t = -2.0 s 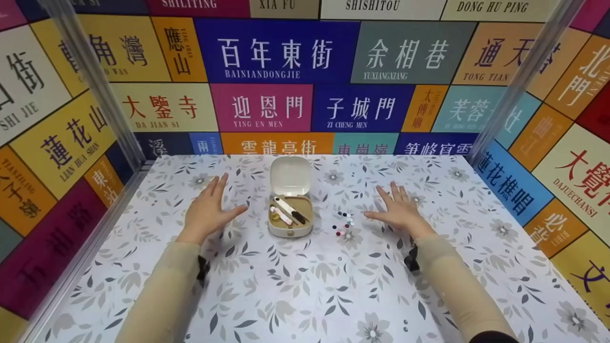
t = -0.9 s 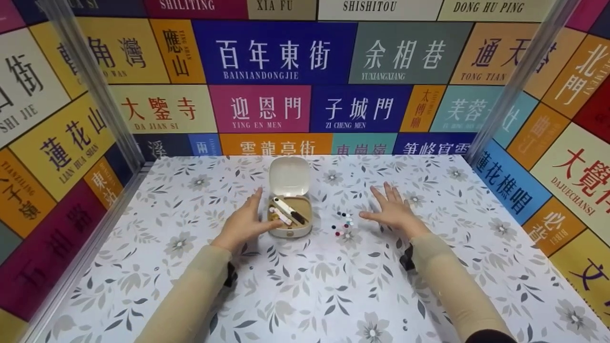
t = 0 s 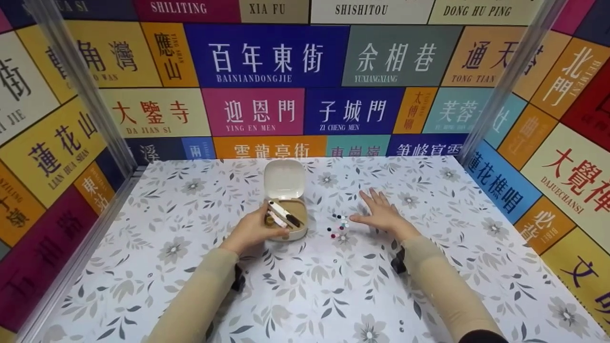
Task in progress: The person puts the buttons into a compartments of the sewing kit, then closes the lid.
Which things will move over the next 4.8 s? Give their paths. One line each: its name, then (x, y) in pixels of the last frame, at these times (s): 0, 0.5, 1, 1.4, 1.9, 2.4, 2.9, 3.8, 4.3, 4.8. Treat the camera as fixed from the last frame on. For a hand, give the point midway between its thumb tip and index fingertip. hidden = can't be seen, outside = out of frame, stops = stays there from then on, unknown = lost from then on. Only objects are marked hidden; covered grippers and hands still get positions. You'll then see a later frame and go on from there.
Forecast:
right hand: (361, 200) (357, 203) (355, 213) (357, 220) (353, 223) (352, 223) (353, 224) (354, 223) (356, 220) (354, 215)

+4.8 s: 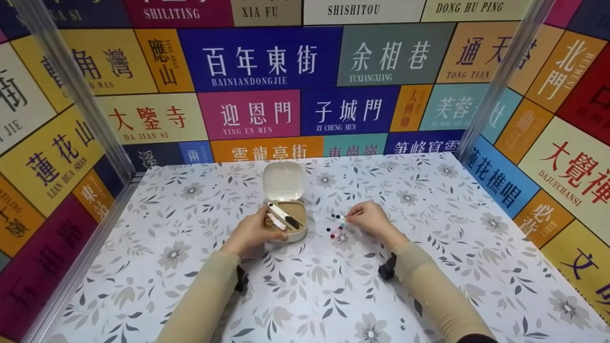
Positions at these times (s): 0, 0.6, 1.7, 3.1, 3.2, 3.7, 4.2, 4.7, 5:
small white button: (345, 218) (346, 218) (343, 214) (343, 211) (342, 211) (340, 208) (338, 204) (335, 203) (331, 202)
right hand: (353, 215) (355, 213) (351, 208) (350, 205) (350, 204) (347, 201) (344, 197) (341, 196) (338, 196)

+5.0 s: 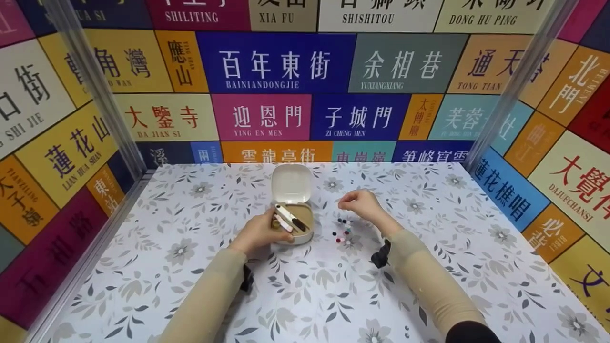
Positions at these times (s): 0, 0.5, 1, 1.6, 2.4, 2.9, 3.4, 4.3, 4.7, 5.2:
small white button: (338, 207) (336, 206) (331, 206) (328, 207) (320, 211) (316, 212) (312, 215) (309, 220) stops
right hand: (345, 201) (342, 200) (337, 200) (334, 201) (327, 205) (323, 206) (318, 210) (314, 214) stops

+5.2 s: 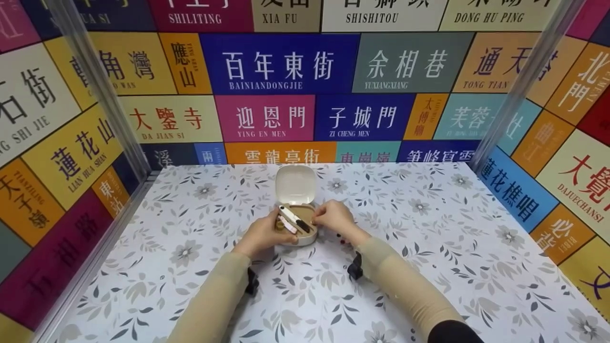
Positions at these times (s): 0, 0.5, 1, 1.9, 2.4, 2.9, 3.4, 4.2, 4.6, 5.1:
right hand: (319, 217) (323, 209) (341, 207) (360, 214) (358, 219) stops

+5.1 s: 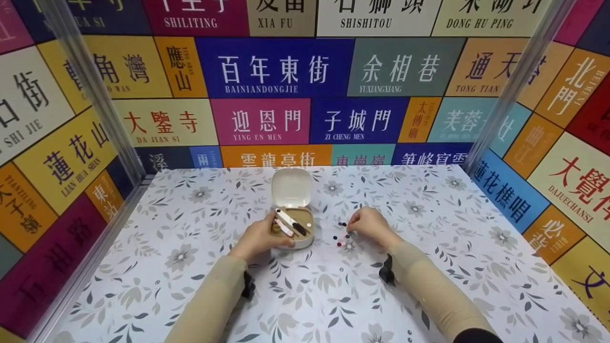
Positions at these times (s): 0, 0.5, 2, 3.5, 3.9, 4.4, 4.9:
small light blue button: (348, 230) (349, 230) (349, 223) (343, 215) (341, 213) stops
right hand: (354, 225) (356, 223) (354, 214) (349, 209) (347, 208) stops

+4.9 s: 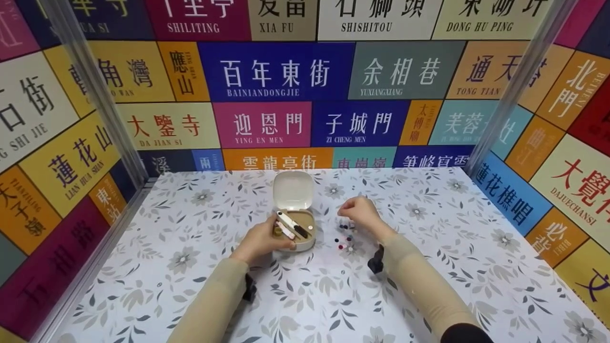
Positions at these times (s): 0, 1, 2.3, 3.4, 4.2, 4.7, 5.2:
small light blue button: (338, 214) (332, 214) (325, 214) (317, 216) (313, 219) stops
right hand: (345, 208) (339, 209) (331, 208) (323, 211) (317, 215) stops

